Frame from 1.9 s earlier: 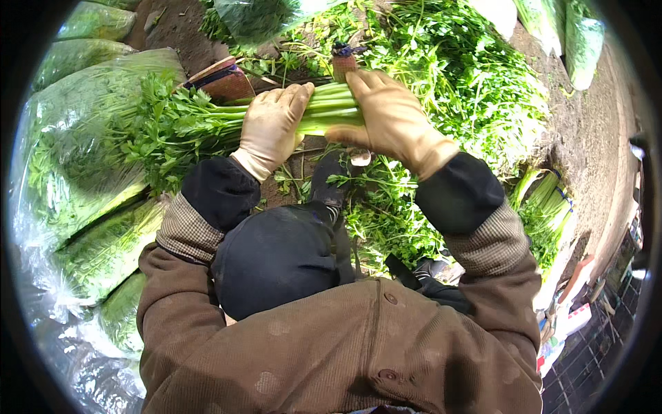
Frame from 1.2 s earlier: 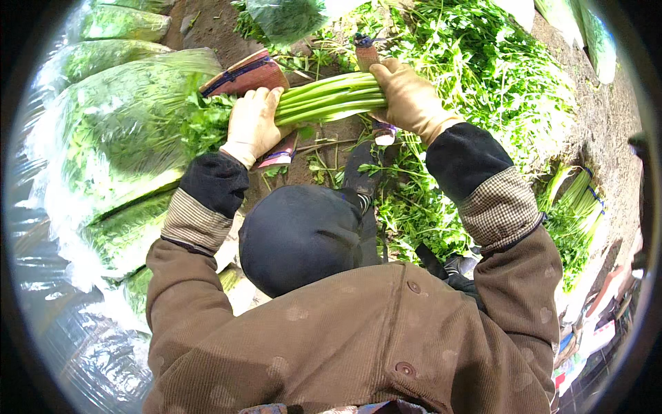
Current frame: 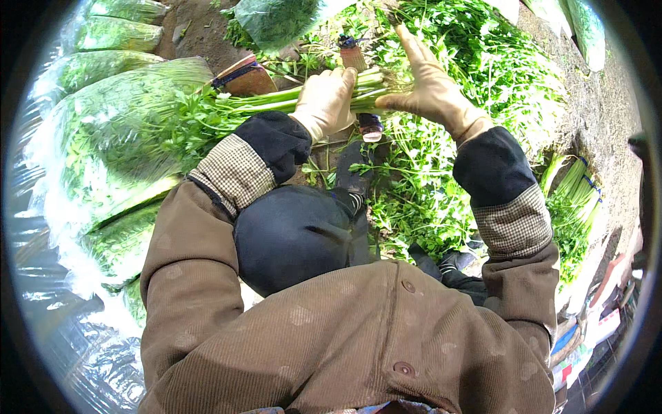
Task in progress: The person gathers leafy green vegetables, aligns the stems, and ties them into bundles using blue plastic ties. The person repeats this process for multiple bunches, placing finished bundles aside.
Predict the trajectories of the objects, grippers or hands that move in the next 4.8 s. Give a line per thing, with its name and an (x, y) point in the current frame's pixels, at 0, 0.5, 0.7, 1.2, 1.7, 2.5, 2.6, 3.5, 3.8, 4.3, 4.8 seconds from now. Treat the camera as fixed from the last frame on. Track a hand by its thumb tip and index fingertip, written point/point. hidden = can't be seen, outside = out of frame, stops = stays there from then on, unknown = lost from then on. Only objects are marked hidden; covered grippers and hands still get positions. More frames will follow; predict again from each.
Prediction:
celery bunch: (271, 106) (280, 99) (275, 97) (284, 96) (313, 88) (327, 84) (323, 85) (313, 80) (312, 82) (310, 84) (319, 85)
blue tape roll: hidden hidden hidden hidden hidden hidden hidden hidden (431, 180) (424, 183) (475, 152)
left hand: (351, 107)/(347, 79) (352, 113)/(354, 67) (351, 106)/(351, 72) (350, 112)/(348, 71) (370, 96)/(379, 52) (362, 95)/(363, 55) (357, 91)/(357, 52) (355, 76)/(373, 53) (365, 80)/(367, 50) (369, 87)/(369, 55) (368, 87)/(370, 50)
right hand: (374, 102)/(395, 28) (373, 113)/(369, 72) (368, 111)/(371, 66) (388, 110)/(370, 92) (436, 67)/(400, 56) (388, 52)/(384, 50) (391, 49)/(382, 48) (417, 188)/(421, 175) (496, 152)/(504, 142) (421, 196)/(428, 191) (479, 157)/(474, 157)

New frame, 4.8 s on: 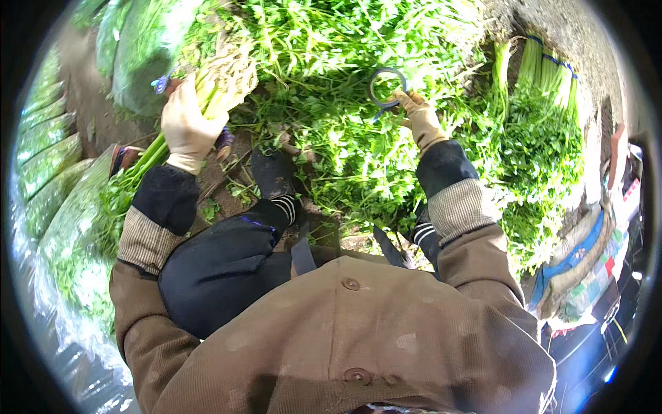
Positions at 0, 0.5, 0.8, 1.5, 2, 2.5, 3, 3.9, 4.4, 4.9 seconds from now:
blue tape roll: (388, 88) (387, 92) (381, 82) (226, 6) (168, 49) (165, 50) (161, 66) (251, 32) (210, 44) (198, 44)
left hand: (219, 102)/(194, 72) (215, 106)/(191, 73) (218, 112)/(194, 74) (236, 114)/(208, 74) (230, 107)/(198, 68) (231, 104)/(200, 69) (232, 102)/(209, 78) (229, 106)/(208, 70) (230, 112)/(204, 66) (232, 111)/(196, 63)
right hand: (398, 90)/(396, 92) (418, 89)/(422, 80) (357, 97)/(370, 84) outside (174, 39)/(169, 48) (181, 78)/(172, 59) (187, 82)/(177, 65) (253, 10)/(259, 21) (219, 37)/(216, 47) (217, 63)/(215, 61)

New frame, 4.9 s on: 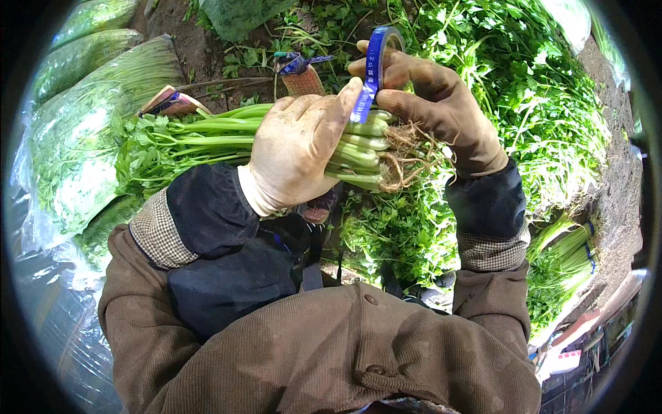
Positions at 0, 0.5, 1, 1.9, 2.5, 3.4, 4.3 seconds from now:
celery bunch: (253, 137) (255, 136) (252, 135) (243, 139) (243, 137) (248, 124) (246, 139)
blue tape roll: (384, 58) (380, 66) (376, 96) (396, 9) (410, 76) (329, 244) hidden
left hand: (349, 156)/(359, 78) (348, 155)/(373, 86) (352, 156)/(361, 102) (352, 157)/(356, 125) (351, 160)/(361, 117) (349, 134)/(353, 104) (348, 165)/(361, 121)
right hand: (384, 104)/(378, 89) (380, 103)/(377, 98) (382, 111)/(367, 99) (318, 51)/(329, 47) (377, 71)/(386, 87) (346, 198)/(313, 234) (352, 142)/(346, 147)

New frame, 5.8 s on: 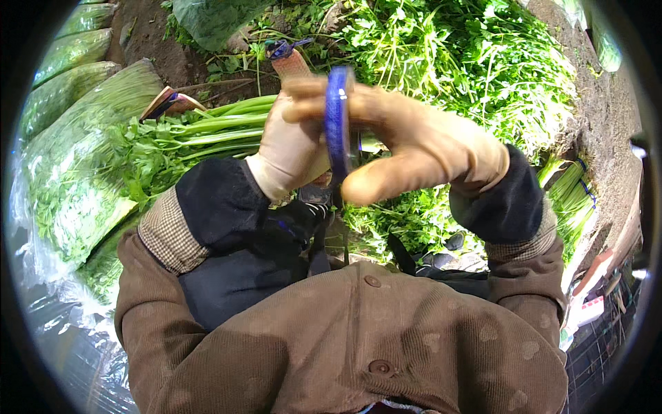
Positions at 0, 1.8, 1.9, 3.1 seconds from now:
celery bunch: (248, 126) (198, 120) (197, 120) hidden
blue tape roll: (339, 122) outside outside hidden
left hand: (343, 128)/(348, 95) (260, 99)/(268, 65) (258, 99)/(268, 65) unknown
right hand: (347, 191)/(299, 112) (280, 12)/(300, 14) (279, 13)/(301, 14) unknown

